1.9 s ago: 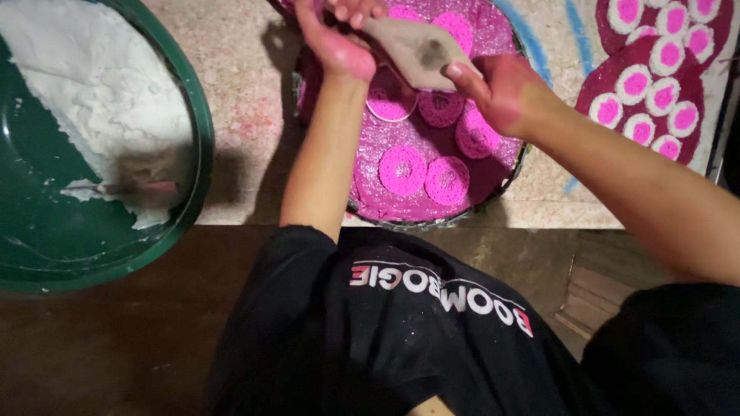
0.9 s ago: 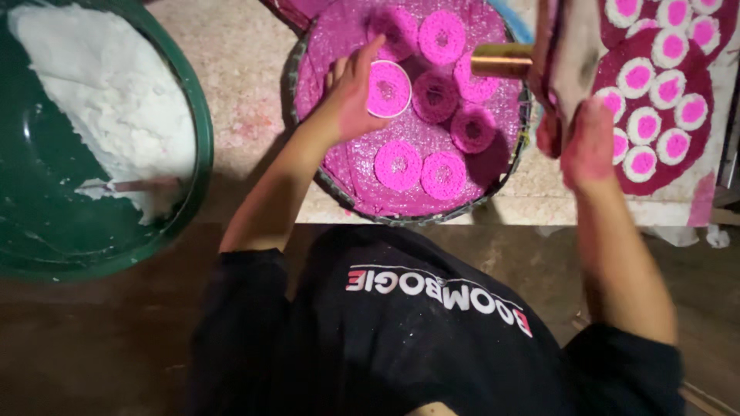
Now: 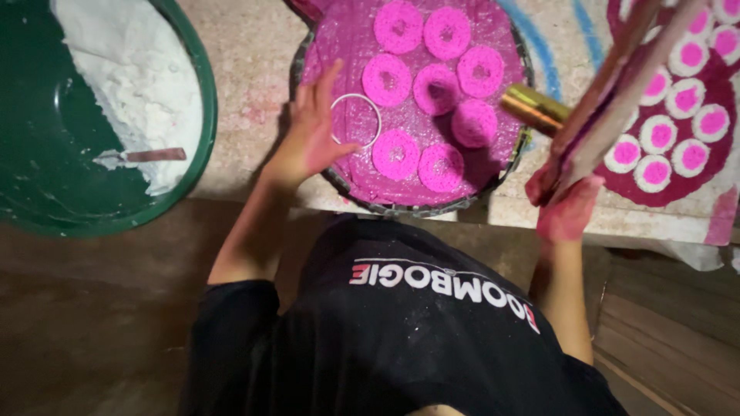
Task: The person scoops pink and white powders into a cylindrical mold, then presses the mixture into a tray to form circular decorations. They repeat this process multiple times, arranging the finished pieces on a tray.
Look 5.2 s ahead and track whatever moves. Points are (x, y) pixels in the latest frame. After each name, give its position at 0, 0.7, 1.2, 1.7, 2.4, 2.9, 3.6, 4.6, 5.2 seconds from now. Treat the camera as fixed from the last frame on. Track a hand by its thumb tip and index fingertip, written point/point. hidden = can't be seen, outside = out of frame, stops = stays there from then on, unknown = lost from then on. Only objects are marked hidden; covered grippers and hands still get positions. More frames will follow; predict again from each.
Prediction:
pink-stained wooden dough press with brass nozzle: (595, 104) (370, 314) outside outside outside outside outside outside outside
thin white plastic ring: (354, 121) (311, 114) stops
left hand: (361, 154)/(340, 65) (374, 307)/(388, 286) outside/(9, 229) outside outside outside outside outside outside
right hand: (597, 187)/(550, 171) (450, 335)/(457, 260) (234, 269)/(258, 221) unknown

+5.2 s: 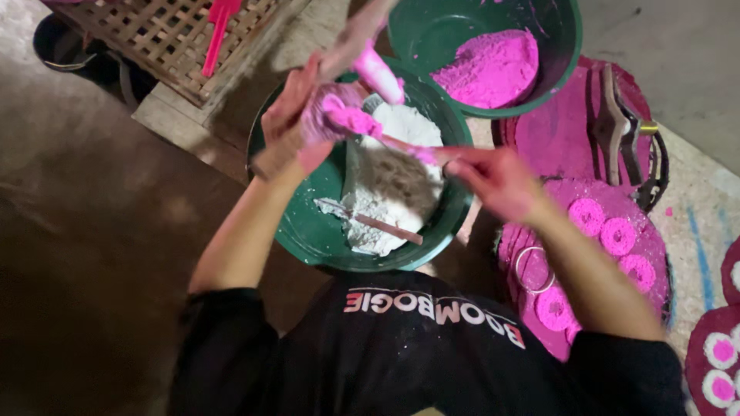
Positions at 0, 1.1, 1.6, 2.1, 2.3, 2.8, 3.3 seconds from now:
pink-stained wooden dough press with brass nozzle: (332, 110) (330, 107) (315, 85) (361, 132) (312, 110) (431, 149) (458, 217)
long wooden spatula with pink dough: (422, 153) (392, 119) (394, 116) (483, 152) (481, 138) hidden hidden
left hand: (347, 113)/(326, 67) (356, 108)/(337, 71) (343, 107)/(343, 89) (380, 142)/(372, 94) (329, 129)/(327, 110) (393, 197)/(416, 187) (447, 238)/(463, 214)
right hand: (449, 174)/(435, 162) (421, 162)/(405, 127) (423, 161)/(416, 126) (437, 163)/(418, 138) (472, 150)/(451, 123) (528, 116)/(505, 49) (604, 223)/(621, 161)

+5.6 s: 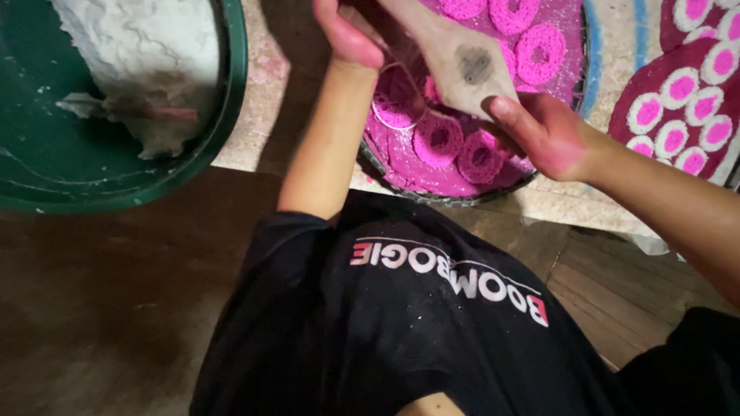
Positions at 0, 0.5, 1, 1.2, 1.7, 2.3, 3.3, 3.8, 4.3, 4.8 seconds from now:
pink-stained wooden dough press with brass nozzle: (457, 64) (427, 64) (473, 44) (478, 43) (562, 52) (618, 91) outside outside outside outside
thin white plastic ring: (397, 97) (397, 97) (397, 97) (397, 97) (394, 85) outside outside stops
right hand: (498, 100)/(498, 133) (468, 104)/(474, 140) (504, 91)/(486, 101) (505, 94)/(490, 93) (557, 142)/(513, 111) (585, 174)/(540, 141) outside/(510, 62) (488, 2)/(501, 42) outside/(469, 7) outside

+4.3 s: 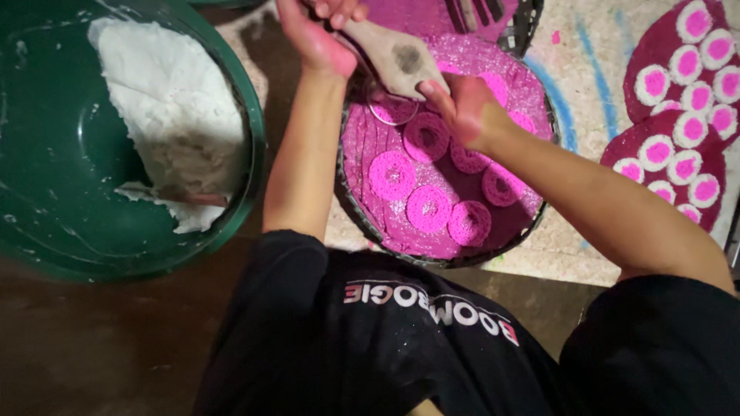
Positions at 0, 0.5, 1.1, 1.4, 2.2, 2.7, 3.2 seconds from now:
pink-stained wooden dough press with brass nozzle: (393, 58) (416, 40) (479, 19) (518, 13) outside stops
white-dusted grey dough press with brass nozzle: (474, 14) (474, 14) hidden hidden outside outside (410, 164)
thin white plastic ring: (393, 101) (393, 101) (393, 101) (385, 90) (279, 182) (282, 182) (281, 208)
right hand: (426, 85)/(436, 99) (448, 66)/(463, 78) (500, 56)/(488, 81) (544, 54)/(516, 81) outside outside (462, 164)/(452, 191)

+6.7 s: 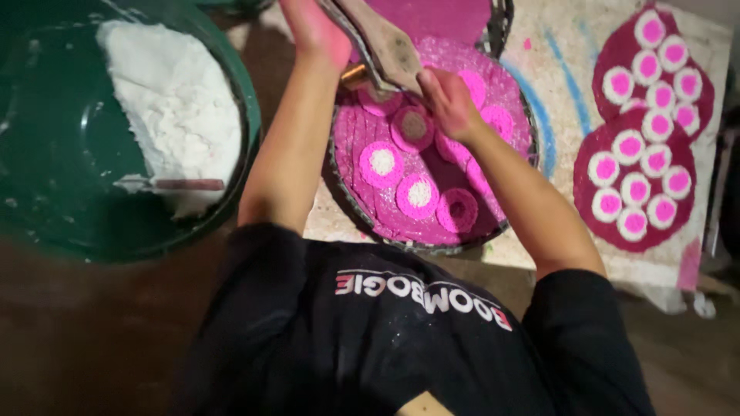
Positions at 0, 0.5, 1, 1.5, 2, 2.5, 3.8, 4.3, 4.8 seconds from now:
white-dusted grey dough press with brass nozzle: (384, 52) (316, 258) (224, 334) outside outside outside outside (9, 112) outside
wooden-handled spatula with white dough: (173, 184) (173, 184) (173, 184) (173, 184) (151, 143) (170, 133) (39, 70) (24, 97) outside
left hand: outside (338, 196)/(343, 198) (237, 264)/(254, 229) outside/(55, 160) outside (15, 113)/outside outside outside/(20, 61) outside
right hand: (419, 72)/(414, 92) (413, 278)/(428, 180) (333, 334)/(342, 309) outside (183, 145)/(187, 143) (195, 132)/(191, 127) (96, 72)/(75, 56) (116, 104)/(95, 90) (44, 98)/(29, 89)

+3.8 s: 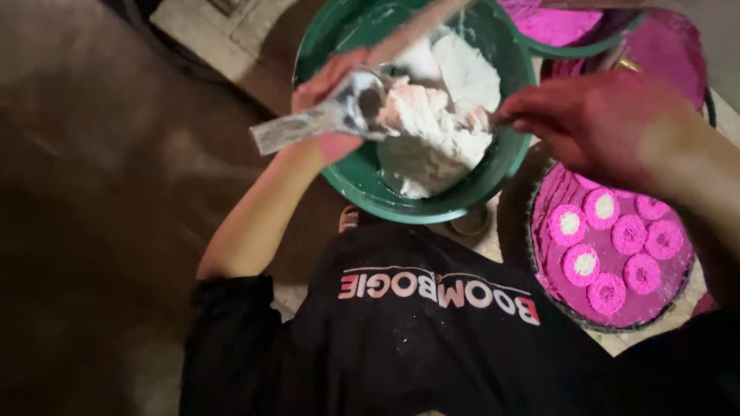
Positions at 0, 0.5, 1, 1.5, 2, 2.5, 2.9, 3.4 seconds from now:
white-dusted grey dough press with brass nozzle: (356, 104) (368, 106) (361, 105) (383, 124) (378, 125) (383, 95) (347, 59) (353, 48)
wooden-handled spatula with white dough: (486, 119) (458, 129) (447, 125) (471, 129) (462, 139) (473, 101) (516, 84) (432, 125)
left hand: (378, 99)/(374, 56) (376, 79)/(392, 71) (378, 102)/(390, 71) (412, 141)/(422, 89) (411, 144)/(417, 85) (399, 103)/(413, 41) (383, 64)/(366, 9) (393, 43)/outside
right hand: (524, 137)/(505, 114) (519, 164)/(509, 146) (478, 140)/(471, 129) (451, 147)/(443, 129) (441, 153)/(439, 133) (504, 126)/(496, 112) (546, 120)/(540, 109) (447, 148)/(440, 124)

